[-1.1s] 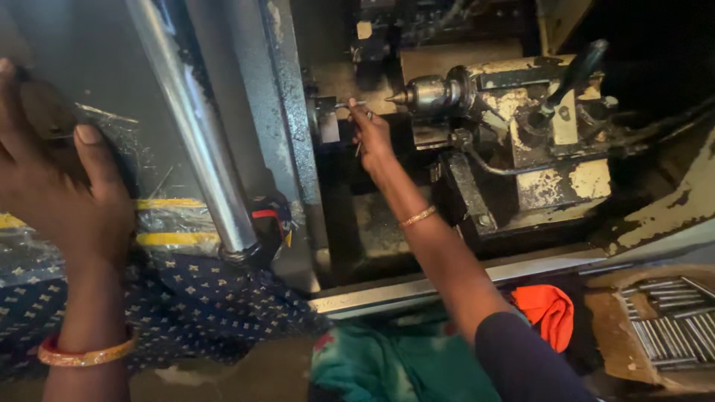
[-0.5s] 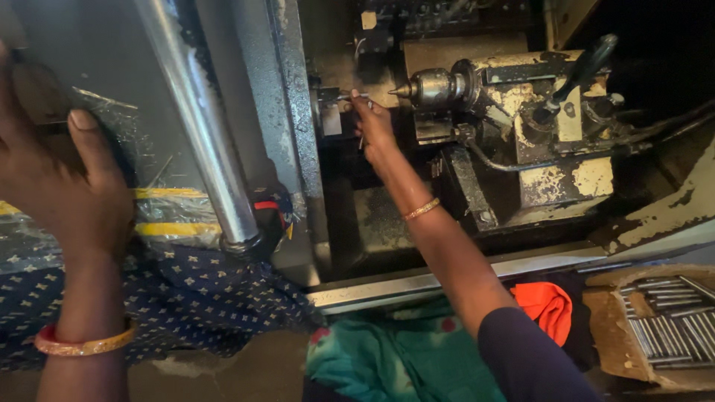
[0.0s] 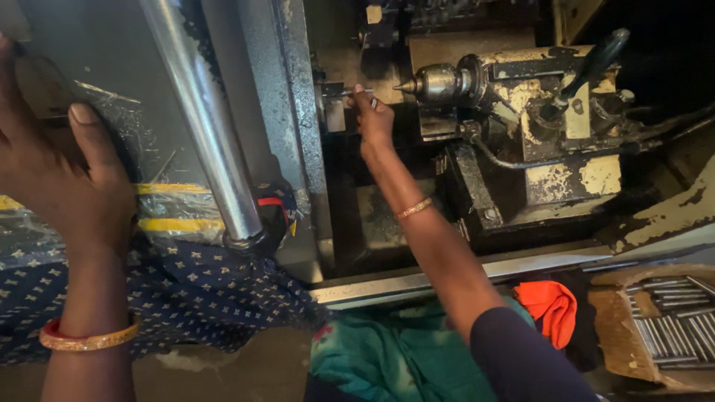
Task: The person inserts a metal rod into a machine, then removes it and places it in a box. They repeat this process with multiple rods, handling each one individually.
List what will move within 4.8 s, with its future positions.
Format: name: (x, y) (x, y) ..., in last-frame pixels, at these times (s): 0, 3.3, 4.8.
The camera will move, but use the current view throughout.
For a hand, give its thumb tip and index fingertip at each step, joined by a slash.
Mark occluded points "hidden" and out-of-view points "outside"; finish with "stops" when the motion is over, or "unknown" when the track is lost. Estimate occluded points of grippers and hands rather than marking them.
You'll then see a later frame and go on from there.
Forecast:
threaded steel rod: (356, 92) (583, 345) (583, 345)
plain steel rod: (371, 108) (445, 189) (389, 135)
left hand: (83, 128)/(11, 73) (94, 161)/(107, 135) (77, 154)/(95, 128)
right hand: (356, 85)/(352, 98) (451, 188)/(448, 168) (379, 138)/(386, 121)

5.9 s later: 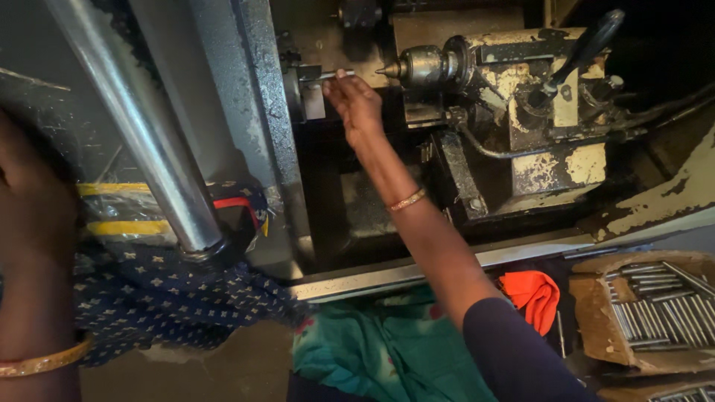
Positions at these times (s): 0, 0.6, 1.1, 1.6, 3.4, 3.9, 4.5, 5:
plain steel rod: (333, 75) (331, 75) (331, 70) (331, 72) (348, 71) stops
sliding machine door with steel handle and taped-on blue cloth: (98, 162) (98, 162) (98, 162) (98, 162) (98, 162) (98, 162) (98, 162) (139, 136)
left hand: (12, 119)/(47, 96) (16, 125)/(53, 97) (22, 123)/(44, 94) (40, 120)/(53, 93) unknown
right hand: (339, 70)/(338, 77) (335, 67)/(337, 74) (331, 64)/(334, 68) (333, 62)/(337, 66) (433, 187)/(419, 180) outside outside outside

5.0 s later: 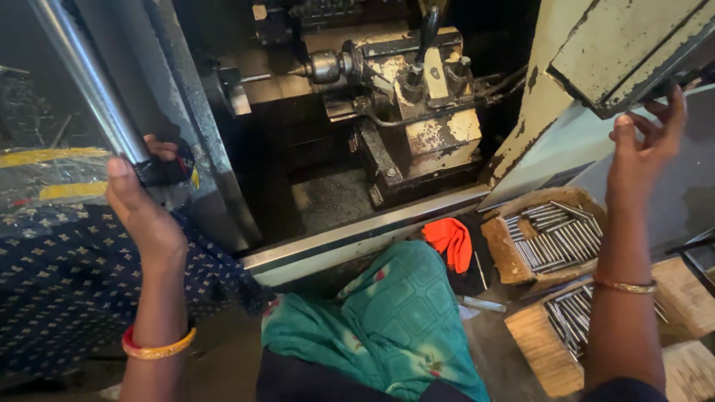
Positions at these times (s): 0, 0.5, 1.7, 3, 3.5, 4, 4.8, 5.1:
threaded steel rod: (480, 270) (480, 270) (480, 270) (463, 266) (470, 256) (472, 206) (507, 184) (495, 190)
sliding machine door with steel handle and taped-on blue cloth: (67, 134) (60, 132) (71, 140) (292, 112) (308, 124) stops
left hand: (109, 163)/(156, 143) (113, 162)/(156, 140) (163, 104)/(159, 122) (541, 38)/(512, 70) (564, 37)/(541, 51) unknown
right hand: (622, 131)/(670, 95) (632, 128)/(670, 94) (651, 122)/(657, 119) (467, 278)/(472, 276) (468, 264)/(479, 257) (475, 210)/(474, 204) (504, 185)/(507, 178) (494, 188)/(500, 179)

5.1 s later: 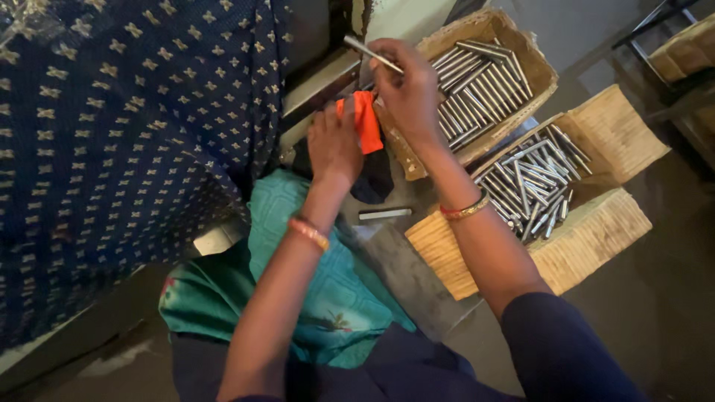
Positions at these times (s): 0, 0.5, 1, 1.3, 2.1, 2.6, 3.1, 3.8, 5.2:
threaded steel rod: (373, 55) (345, 82) (345, 77) (326, 97) (294, 143) (293, 159) stops
hexagonal metal sleeve gauge: (384, 213) (389, 213) (360, 166) (290, 147) (297, 189) (312, 203) (319, 206) (320, 202) (321, 188)
left hand: (352, 133)/(347, 97) (386, 210)/(387, 203) (361, 169)/(363, 164) (285, 142)/(301, 142) (284, 154)/(298, 144) (313, 165)/(319, 145) (320, 167)/(325, 153) (320, 163)/(324, 154) (312, 157)/(318, 140)
right hand: (371, 53)/(374, 36) (353, 73)/(355, 56) (372, 50)/(366, 26) (368, 64)/(353, 35) (346, 102)/(333, 93) (316, 155)/(308, 146) (319, 159)/(312, 153) (319, 154)/(309, 144) (317, 155)/(306, 144)

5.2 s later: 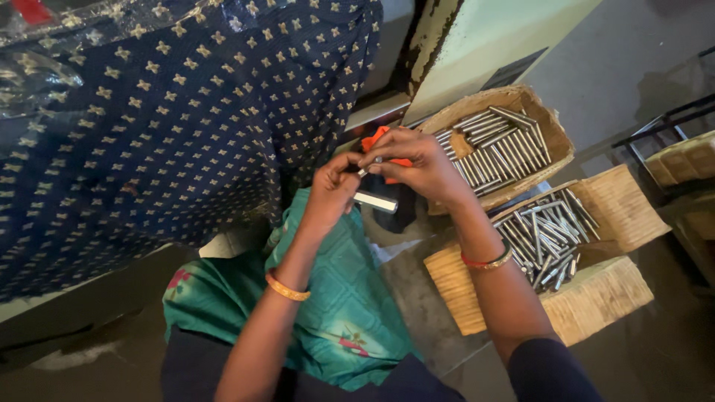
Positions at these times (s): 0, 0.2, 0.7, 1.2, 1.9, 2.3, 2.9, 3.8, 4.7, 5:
threaded steel rod: (370, 168) (372, 167) (376, 165) (395, 143) (402, 131) (394, 124) (389, 128) (395, 135) stops
hexagonal metal sleeve gauge: (372, 201) (368, 208) (370, 207) (332, 172) (327, 151) (336, 163) (334, 166) (339, 164) stops
left hand: (360, 176)/(368, 163) (360, 178)/(370, 163) (368, 175)/(373, 170) (307, 146)/(325, 159) (306, 158)/(316, 155) (305, 159)/(325, 165) (299, 159)/(324, 168) (307, 152)/(328, 166) stops
right hand: (374, 171)/(367, 160) (378, 167)/(370, 157) (381, 163)/(369, 152) (421, 126)/(411, 116) (426, 117)/(417, 101) (421, 112)/(415, 96) (414, 118)/(407, 103) (415, 131)/(410, 122) (414, 129)/(408, 124) (415, 133)/(410, 116)

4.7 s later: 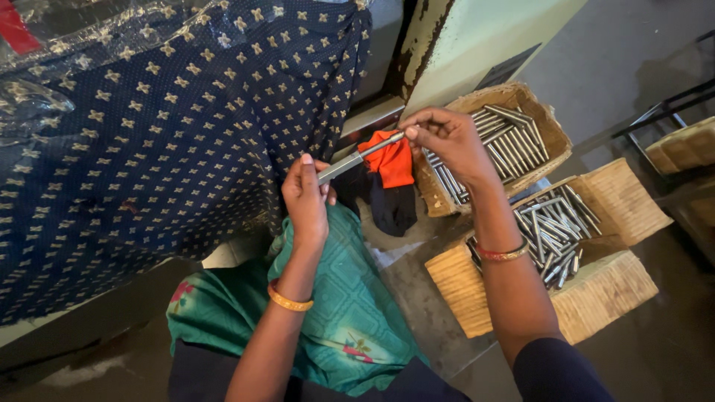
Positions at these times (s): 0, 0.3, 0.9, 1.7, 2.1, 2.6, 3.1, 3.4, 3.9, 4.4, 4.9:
threaded steel rod: (390, 140) (390, 139) (391, 141) (390, 141) (358, 166) (309, 234) (240, 260) (221, 262) (252, 248) (269, 233) (232, 248)
hexagonal metal sleeve gauge: (337, 169) (338, 169) (339, 169) (336, 168) (289, 196) (213, 268) (137, 294) (121, 294) (117, 292) (132, 277) (132, 278)
left hand: (306, 158)/(326, 171) (306, 157)/(326, 171) (308, 158)/(329, 172) (303, 158)/(325, 171) (256, 189)/(281, 195) (172, 266)/(203, 260) (77, 295)/(132, 284) (58, 294)/(112, 284) (51, 287)/(112, 282) (66, 275)/(121, 268) (71, 275)/(123, 270)
right hand: (409, 132)/(403, 127) (411, 135)/(405, 118) (409, 130)/(402, 118) (402, 136)/(400, 139) (377, 171)/(373, 152) (338, 225)/(334, 220) (269, 260)/(262, 228) (261, 262)/(252, 237) (289, 247)/(275, 229) (305, 230)/(298, 214) (274, 264)/(266, 248)

